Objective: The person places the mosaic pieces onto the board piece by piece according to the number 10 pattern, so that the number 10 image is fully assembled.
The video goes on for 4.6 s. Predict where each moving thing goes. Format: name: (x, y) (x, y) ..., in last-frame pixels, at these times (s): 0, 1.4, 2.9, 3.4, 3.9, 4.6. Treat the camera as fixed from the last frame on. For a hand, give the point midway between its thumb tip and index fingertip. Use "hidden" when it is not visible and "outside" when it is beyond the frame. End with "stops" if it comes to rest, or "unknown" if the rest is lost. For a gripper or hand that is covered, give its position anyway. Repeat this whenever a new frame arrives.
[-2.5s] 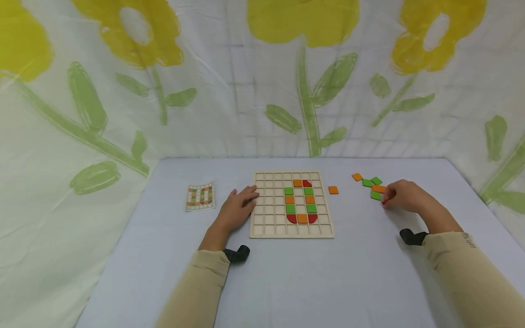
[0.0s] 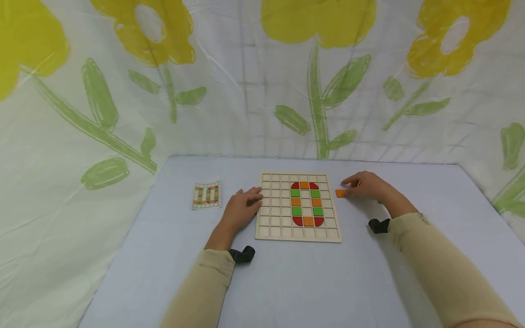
orange square tile: (340, 193) (266, 184) stops
green square tile: (375, 188) (375, 188) (375, 188) (370, 190) (329, 181) (275, 184)
right hand: (340, 188) (263, 183) (379, 187) (372, 193) (327, 184) (274, 182)

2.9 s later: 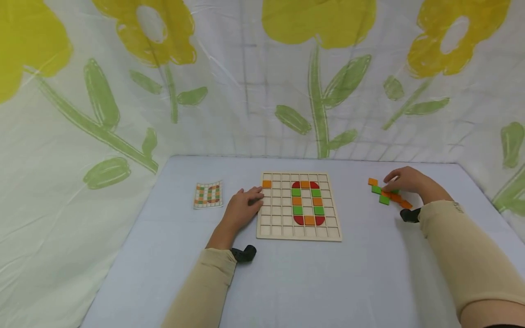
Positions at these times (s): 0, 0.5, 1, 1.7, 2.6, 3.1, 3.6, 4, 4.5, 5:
green square tile: (377, 190) (370, 189) (330, 180) (276, 183) stops
orange square tile: (373, 181) (373, 181) (373, 181) (373, 181) (373, 181) (373, 182) (372, 182) (356, 180) (294, 187) (275, 191)
right hand: (379, 186) (372, 192) (328, 183) (274, 182) (274, 183) (330, 171) (367, 183) (350, 180) (289, 186) (273, 188)

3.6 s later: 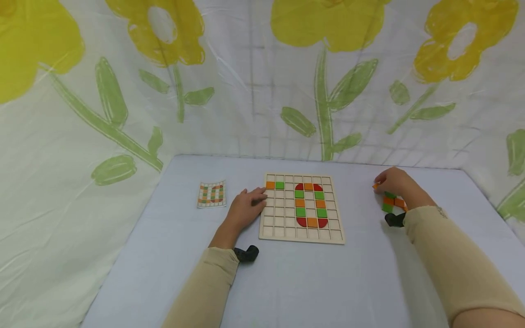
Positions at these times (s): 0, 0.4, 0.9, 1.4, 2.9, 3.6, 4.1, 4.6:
orange square tile: (377, 186) (360, 183) (298, 189) (279, 192) stops
green square tile: (390, 194) (390, 194) (390, 194) (390, 194) hidden (384, 193) (378, 195) (376, 198)
right hand: (371, 187) (354, 184) (292, 188) (276, 189) (380, 185) (381, 192) (378, 194) (372, 200)

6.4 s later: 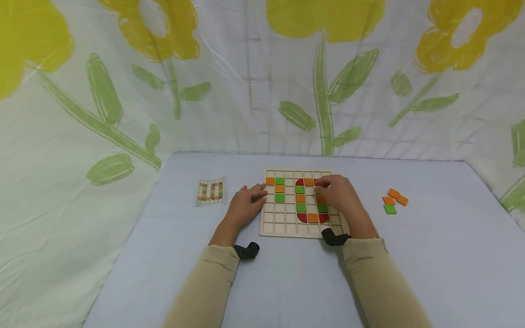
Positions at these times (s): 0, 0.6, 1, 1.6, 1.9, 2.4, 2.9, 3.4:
orange square tile: (389, 200) (387, 199) (373, 195) (313, 196) (281, 207) stops
right hand: (312, 188) (380, 201) (369, 197) (311, 197) (278, 208) (278, 204) (344, 197) (376, 213)

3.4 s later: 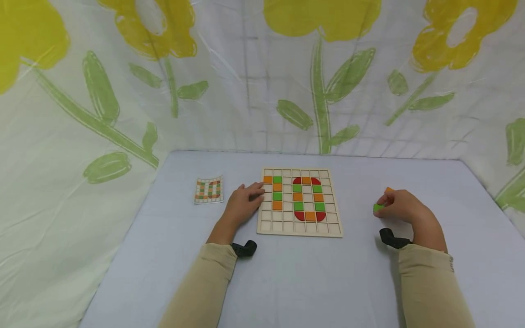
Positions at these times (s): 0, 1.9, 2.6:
green square tile: (378, 209) (277, 212) (277, 212)
orange square tile: (389, 191) hidden (376, 187)

